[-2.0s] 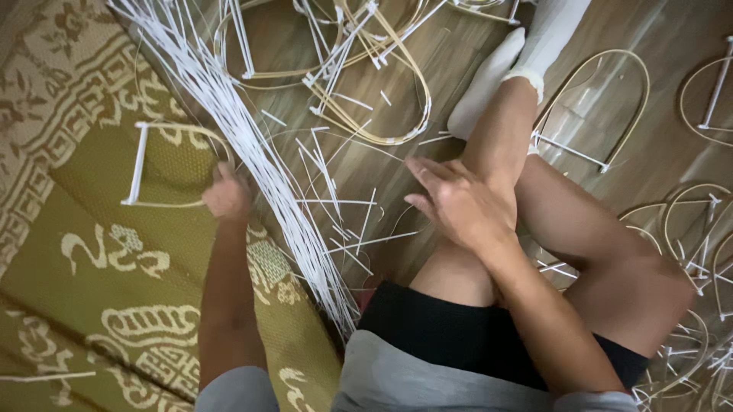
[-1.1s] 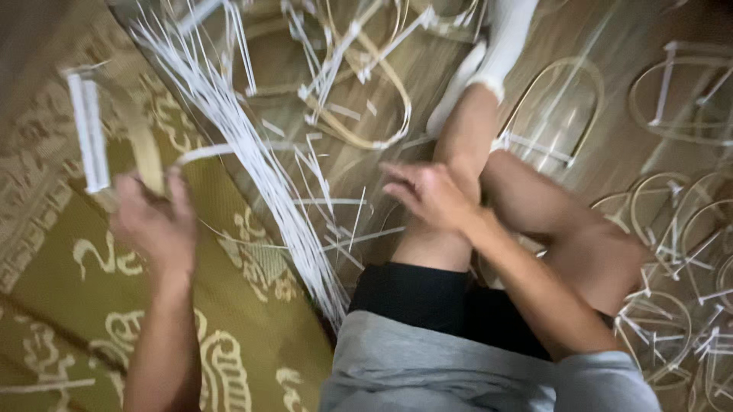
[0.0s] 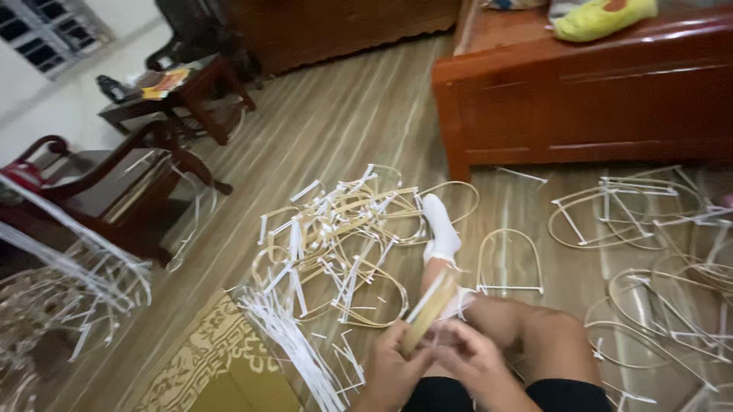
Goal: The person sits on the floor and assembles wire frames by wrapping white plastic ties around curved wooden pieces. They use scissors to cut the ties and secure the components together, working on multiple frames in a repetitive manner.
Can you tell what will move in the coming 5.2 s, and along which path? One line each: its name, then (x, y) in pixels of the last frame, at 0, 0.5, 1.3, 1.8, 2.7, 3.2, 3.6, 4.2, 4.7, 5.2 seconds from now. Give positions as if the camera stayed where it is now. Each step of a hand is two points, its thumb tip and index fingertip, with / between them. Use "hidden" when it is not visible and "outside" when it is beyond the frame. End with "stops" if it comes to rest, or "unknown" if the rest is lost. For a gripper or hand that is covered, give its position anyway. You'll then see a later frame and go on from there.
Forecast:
stack of U-shaped wooden frames with white crossbars: (428, 309) (437, 302) (378, 305) (411, 334) (423, 325) (426, 322) (427, 322) (430, 325) stops
long white plastic tie: (458, 303) (538, 353) (477, 406) (435, 373) (429, 360) (442, 362) (464, 373) (505, 380) (517, 383) (519, 388)
left hand: (436, 345)/(426, 335) (444, 346)/(431, 341) (350, 314)/(354, 327) (403, 332)/(401, 344) (399, 323)/(392, 342) (395, 323)/(395, 339) (396, 320)/(389, 339) (402, 324)/(396, 341) (397, 319)/(394, 337) (401, 324)/(396, 340)
right hand: (437, 346)/(429, 332) (444, 339)/(437, 335) (671, 226)/(653, 206) (415, 344)/(406, 314) (445, 372)/(429, 399) (429, 369)/(418, 400) (449, 392)/outside (417, 338)/(407, 348) (420, 336)/(410, 356) (421, 336)/(414, 358)

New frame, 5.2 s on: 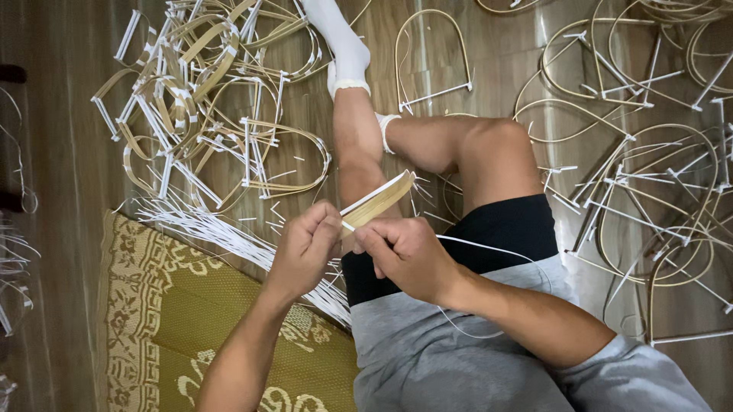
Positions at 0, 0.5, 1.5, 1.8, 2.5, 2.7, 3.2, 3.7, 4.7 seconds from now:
stack of U-shaped wooden frames with white crossbars: (373, 204) (376, 203) (433, 268) (376, 232) (407, 259) (378, 219) (364, 215) (358, 200) (375, 218)
long white plastic tie: (481, 246) (483, 246) (340, 224) (314, 233) (364, 244) (337, 262) (344, 247) (346, 239) (367, 259)
left hand: (336, 217)/(336, 235) (339, 218)/(339, 236) (346, 253)/(349, 275) (324, 237)/(333, 256) (383, 284)/(385, 281) (332, 226)/(344, 241) (312, 241)/(318, 259) (310, 220)/(318, 230) (350, 247)/(355, 260)
right hand: (358, 234)/(360, 253) (362, 234)/(362, 253) (340, 208)/(329, 193) (386, 336)/(371, 286) (375, 316)/(376, 305) (356, 355)/(366, 347) (367, 306)/(369, 303) (365, 285)/(369, 281) (379, 272)/(372, 279)

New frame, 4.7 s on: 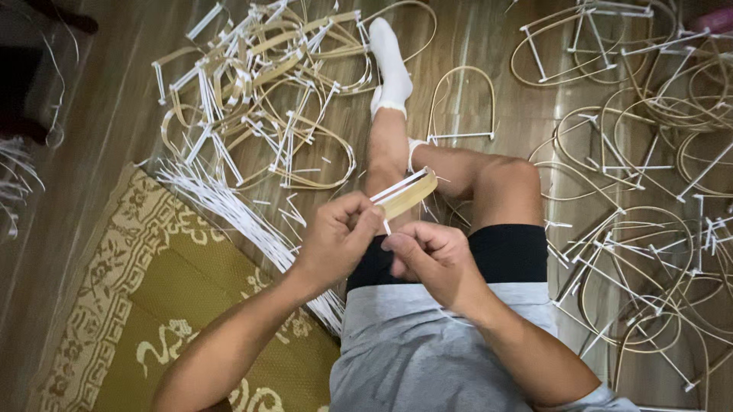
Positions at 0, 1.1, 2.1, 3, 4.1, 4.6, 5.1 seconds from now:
stack of U-shaped wooden frames with white crossbars: (402, 195) (377, 161) (393, 180) (357, 171) (413, 209) (374, 176) (314, 130)
long white plastic tie: (387, 228) (386, 213) (413, 184) (460, 208) (378, 235) (380, 222) (386, 221)
left hand: (377, 213)/(376, 227) (396, 239)/(392, 241) (355, 204)/(354, 223) (327, 185)/(333, 189) (392, 249)/(395, 255) (392, 241)/(391, 239) (366, 219)/(353, 223)
right hand: (394, 240)/(385, 248) (425, 261)/(433, 222) (392, 233)/(386, 238) (521, 233)/(528, 212) (405, 269)/(396, 247) (396, 245)/(388, 232) (416, 252)/(407, 248)

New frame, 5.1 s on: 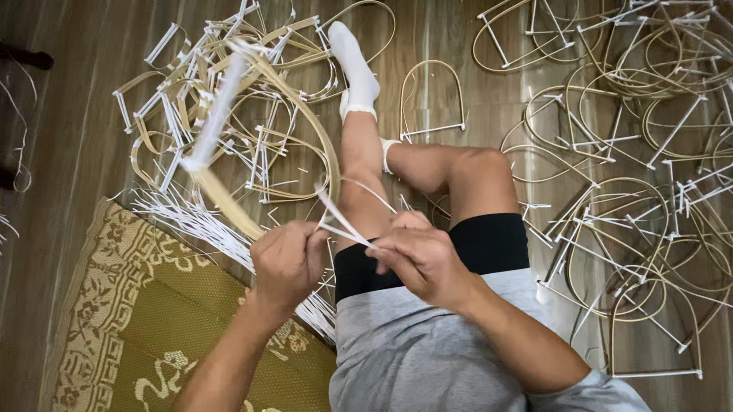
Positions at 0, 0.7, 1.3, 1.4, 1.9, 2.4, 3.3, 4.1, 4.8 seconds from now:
stack of U-shaped wooden frames with white crossbars: (261, 147) (234, 183) (359, 206) (380, 221) (389, 223) (328, 180) (345, 190) (367, 212) (418, 249)
long white plastic tie: (347, 227) (367, 190) (352, 249) (349, 251) (346, 233) (365, 237) (378, 186) (344, 237) (348, 246)
left hand: (328, 227)/(316, 233) (210, 189)/(217, 197) (337, 242)/(333, 253) (345, 262)/(348, 271) (351, 253)/(365, 256) (347, 237)/(345, 242) (311, 200)/(310, 218) (345, 241)/(332, 254) (359, 266)/(363, 281)
right hand: (379, 253)/(370, 251) (518, 185)/(518, 178) (367, 261)/(361, 266) (363, 240)/(357, 244) (361, 232)/(358, 223) (373, 271)/(372, 263) (371, 245)/(367, 245) (353, 266)/(351, 240) (342, 223)/(345, 216)

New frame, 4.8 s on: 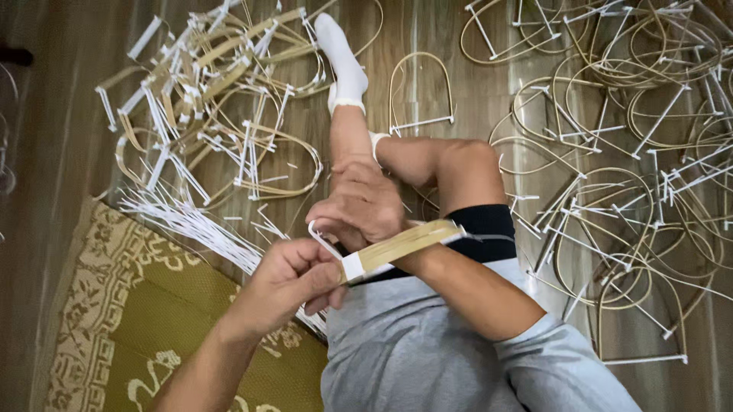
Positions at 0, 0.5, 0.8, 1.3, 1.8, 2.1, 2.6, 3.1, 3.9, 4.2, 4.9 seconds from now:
stack of U-shaped wooden frames with white crossbars: (399, 247) (356, 212) (341, 216) (342, 228) (344, 240) (343, 237) (344, 232) (339, 230) (337, 225) (341, 222) (346, 232)
long white plastic tie: (328, 246) (336, 233) (336, 233) (315, 224) (368, 248) (355, 239) (348, 225) (349, 223) (448, 180) (414, 207) (397, 240)
left hand: (339, 266)/(344, 280) (324, 243)/(331, 251) (349, 268)/(364, 262) (328, 252)/(336, 259) (311, 237)/(317, 253) (310, 236)/(319, 249) (310, 231)/(321, 242) (333, 246)/(327, 231) (320, 223)/(312, 216) (327, 224)/(317, 216) (340, 236)/(327, 223)
right hand: (321, 222)/(324, 215) (370, 277)/(363, 251) (337, 250)/(334, 230) (316, 254)/(323, 253) (369, 283)/(361, 274) (363, 273)/(361, 260) (351, 253)/(348, 244) (350, 250)/(350, 247) (581, 113)/(576, 102) (446, 132)/(449, 103) (333, 208)/(336, 185)

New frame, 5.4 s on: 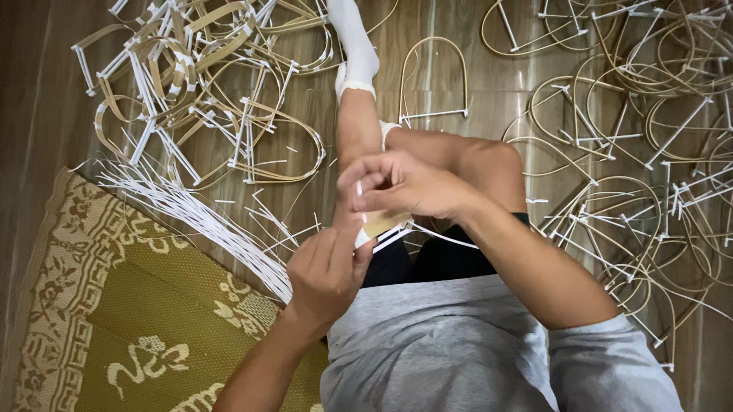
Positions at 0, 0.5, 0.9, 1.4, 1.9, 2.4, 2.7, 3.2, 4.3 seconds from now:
stack of U-shaped wooden frames with white crossbars: (383, 228) (350, 234) (365, 232) (358, 225) (373, 229) (374, 229) (372, 229) (360, 226) (388, 257)
long white plastic tie: (424, 231) (366, 207) (350, 195) (374, 207) (404, 217) (381, 217) (373, 224) (342, 252) (370, 267)
left hand: (371, 237)/(355, 222) (368, 239)/(353, 218) (369, 240)/(364, 219) (353, 240)/(340, 220) (344, 235)/(341, 256) (342, 235)/(340, 256) (339, 236)/(345, 237) (342, 227)/(335, 214) (363, 268)/(359, 252)
right hand: (352, 206)/(336, 194) (361, 248)/(369, 187) (369, 238)/(364, 199) (369, 248)/(361, 252) (375, 277)/(361, 276) (358, 270)/(346, 272) (357, 273)/(347, 269) (347, 289)/(344, 284) (350, 260)/(313, 243)

